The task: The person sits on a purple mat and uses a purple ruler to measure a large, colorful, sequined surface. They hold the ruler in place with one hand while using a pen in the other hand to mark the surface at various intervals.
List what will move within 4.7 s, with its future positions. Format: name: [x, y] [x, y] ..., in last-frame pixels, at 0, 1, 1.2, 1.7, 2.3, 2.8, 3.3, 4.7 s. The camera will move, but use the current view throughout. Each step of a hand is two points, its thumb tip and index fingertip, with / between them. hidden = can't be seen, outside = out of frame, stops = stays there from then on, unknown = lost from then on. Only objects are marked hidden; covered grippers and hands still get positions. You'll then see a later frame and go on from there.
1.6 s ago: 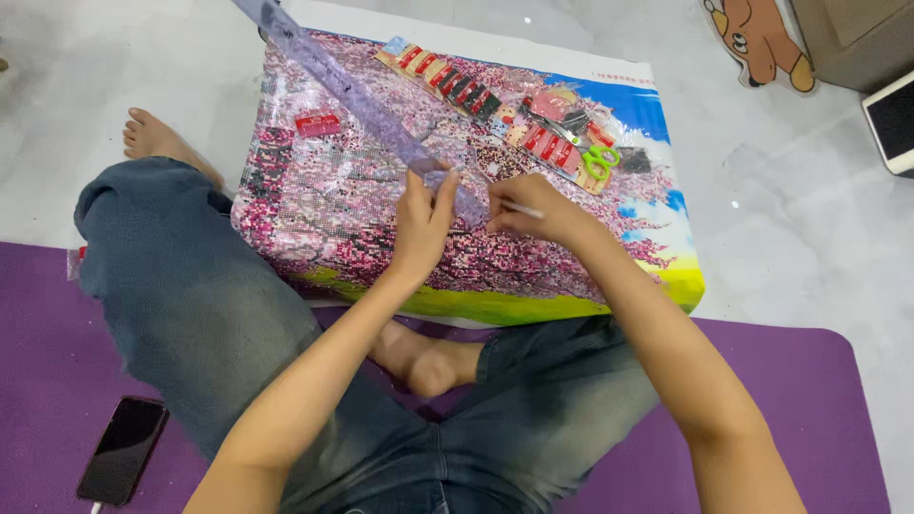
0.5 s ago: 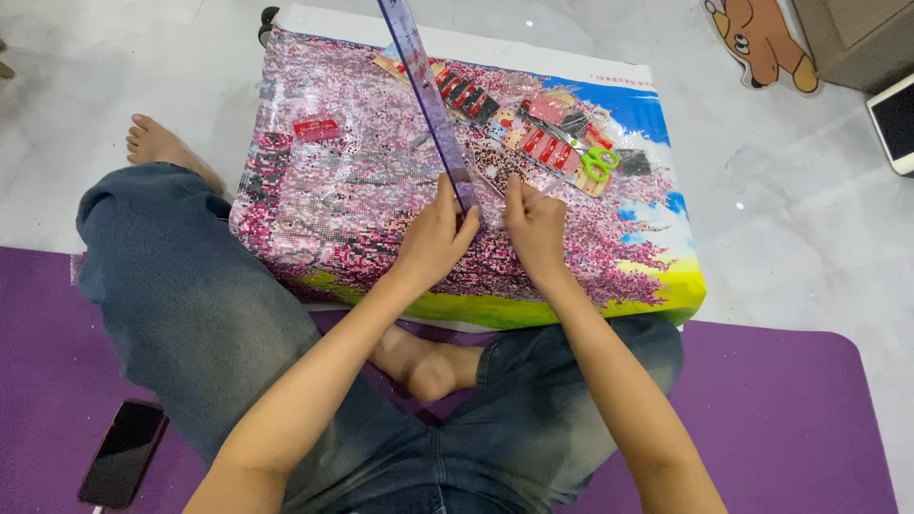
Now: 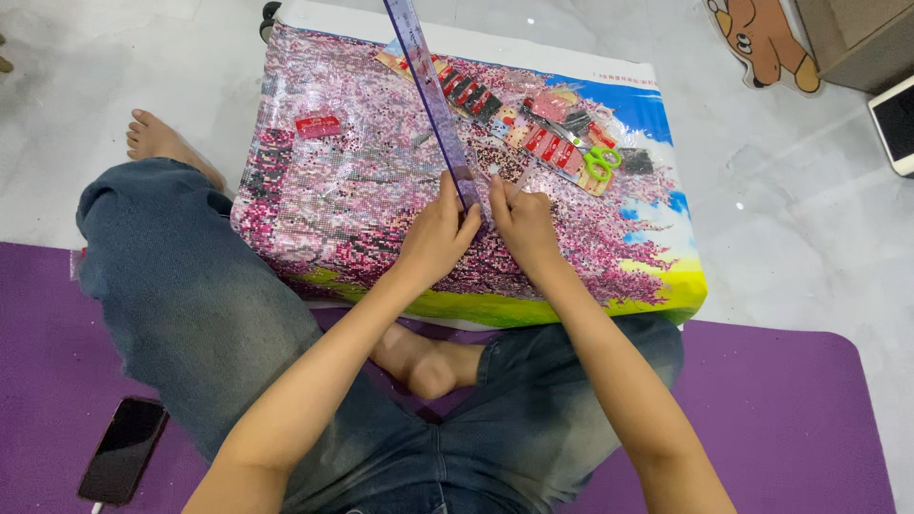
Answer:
translucent purple ruler: [433, 97] [337, 99] [347, 97] [396, 94] [403, 102] [384, 96] [382, 110] [434, 96]
slim white pen: [520, 183] [579, 152] [558, 133] [535, 129] [531, 129] [524, 128] [543, 160] [523, 204]
left hand: [475, 208]/[461, 177] [433, 175]/[422, 151] [439, 180]/[429, 154] [438, 183]/[441, 181] [439, 181]/[441, 192] [428, 171]/[436, 180] [433, 178]/[438, 166] [476, 207]/[473, 173]
right hand: [493, 185]/[499, 219] [575, 137]/[555, 161] [542, 118]/[530, 154] [510, 119]/[512, 153] [505, 122]/[511, 155] [502, 122]/[506, 154] [554, 125]/[539, 156] [510, 184]/[504, 217]

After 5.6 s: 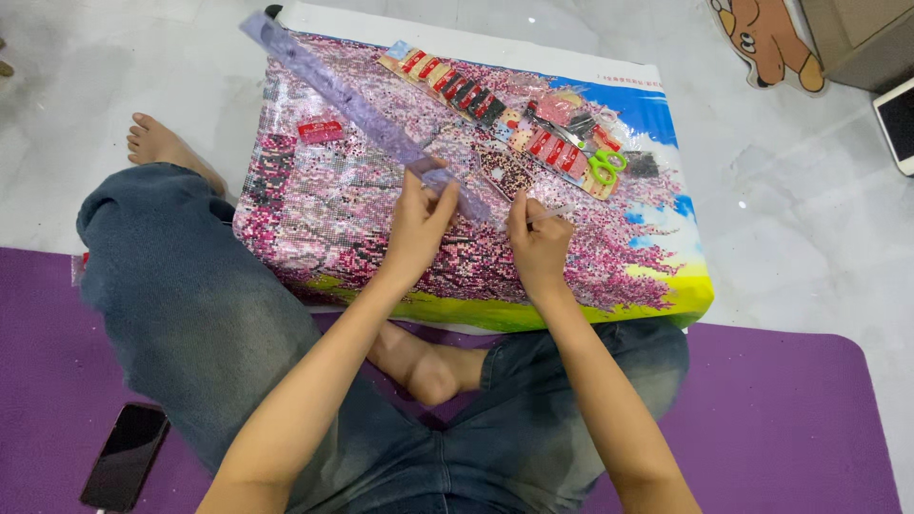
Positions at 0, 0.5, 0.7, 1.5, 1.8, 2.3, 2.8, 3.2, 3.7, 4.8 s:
translucent purple ruler: [366, 117] [417, 100] [420, 99] [422, 98] [423, 97] [405, 96] [452, 106] [459, 106] [466, 104] [420, 105]
slim white pen: [540, 216] [542, 214] [544, 212] [544, 212] [544, 212] [616, 221] hidden hidden hidden hidden
left hand: [456, 190]/[448, 169] [478, 210]/[474, 189] [477, 212]/[472, 190] [478, 211]/[471, 190] [478, 212]/[472, 190] [468, 208]/[466, 190] [476, 224]/[476, 213] [480, 223]/[477, 212] [488, 227]/[480, 208] [471, 213]/[466, 210]
right hand: [517, 199]/[508, 231] [515, 198]/[507, 229] [516, 198]/[507, 229] [516, 197]/[506, 228] [514, 196]/[504, 229] [602, 188]/[565, 206] [747, 239]/[696, 214] [700, 265]/[677, 249] [722, 285]/[715, 271] [762, 210]/[748, 187]

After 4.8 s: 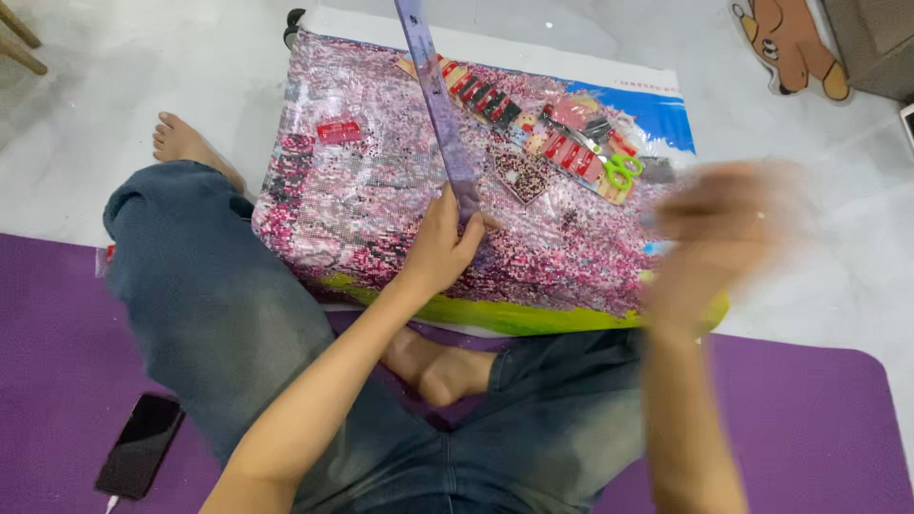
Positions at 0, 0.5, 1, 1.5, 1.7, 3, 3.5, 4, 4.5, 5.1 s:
translucent purple ruler: [438, 107] [466, 112] [468, 113] [471, 113] [429, 111] [372, 108] [367, 124] [368, 123] [367, 122] [392, 114]
slim white pen: hidden [566, 230] [562, 229] [557, 231] [564, 227] [554, 185] [537, 169] [524, 164] stops
left hand: [485, 215]/[481, 213] [481, 226]/[481, 213] [480, 226]/[479, 209] [483, 225]/[481, 215] [481, 219]/[479, 203] [460, 194]/[450, 178] [448, 182]/[442, 168] [450, 183]/[445, 168] [450, 185]/[446, 169] [468, 195]/[463, 181]
right hand: [784, 219]/[770, 196] [547, 201]/[530, 231] [542, 202]/[527, 232] [539, 205]/[529, 241] [547, 201]/[528, 232] [516, 175]/[522, 212] [509, 169]/[512, 214] [500, 167]/[509, 213] stops

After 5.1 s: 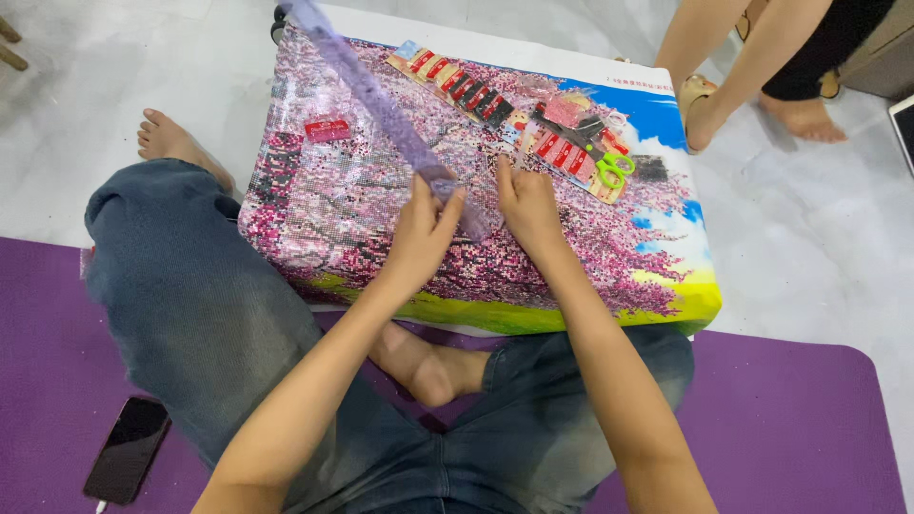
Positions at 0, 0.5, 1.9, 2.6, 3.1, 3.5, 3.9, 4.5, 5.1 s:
translucent purple ruler: [383, 111] [440, 112] [446, 112] [447, 112] [457, 111] [471, 115] [447, 116] stops
slim white pen: [518, 157] [515, 154] [554, 222] [553, 223] [549, 223] [535, 210] [532, 162] [511, 161] [511, 161]
left hand: [460, 193]/[456, 179] [474, 219]/[469, 200] [479, 219]/[476, 205] [479, 218]/[473, 196] [486, 222]/[478, 205] [485, 225]/[480, 212] [476, 217]/[470, 210] [471, 219]/[465, 201] [471, 220]/[466, 198]
right hand: [495, 164]/[500, 214] [495, 163]/[504, 210] [527, 203]/[525, 238] [529, 202]/[520, 236] [537, 198]/[522, 233] [540, 179]/[523, 215] [503, 170]/[505, 206] [490, 171]/[502, 205] [489, 171]/[503, 206]

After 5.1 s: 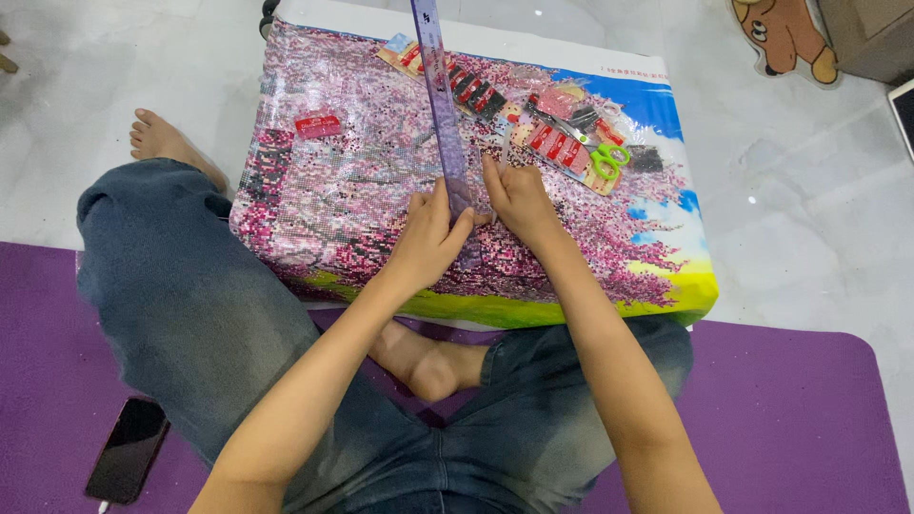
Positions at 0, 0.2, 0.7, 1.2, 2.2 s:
translucent purple ruler: [444, 113] [438, 109] [468, 105] [492, 99] [416, 114]
slim white pen: [504, 154] [514, 156] [545, 202] [575, 191] [534, 203]
left hand: [465, 215]/[460, 193] [466, 213]/[456, 187] [482, 223]/[478, 208] [482, 226]/[476, 214] [453, 199]/[440, 175]
right hand: [483, 165]/[498, 200] [496, 161]/[498, 200] [554, 172]/[530, 214] [602, 155]/[565, 188] [502, 194]/[538, 142]

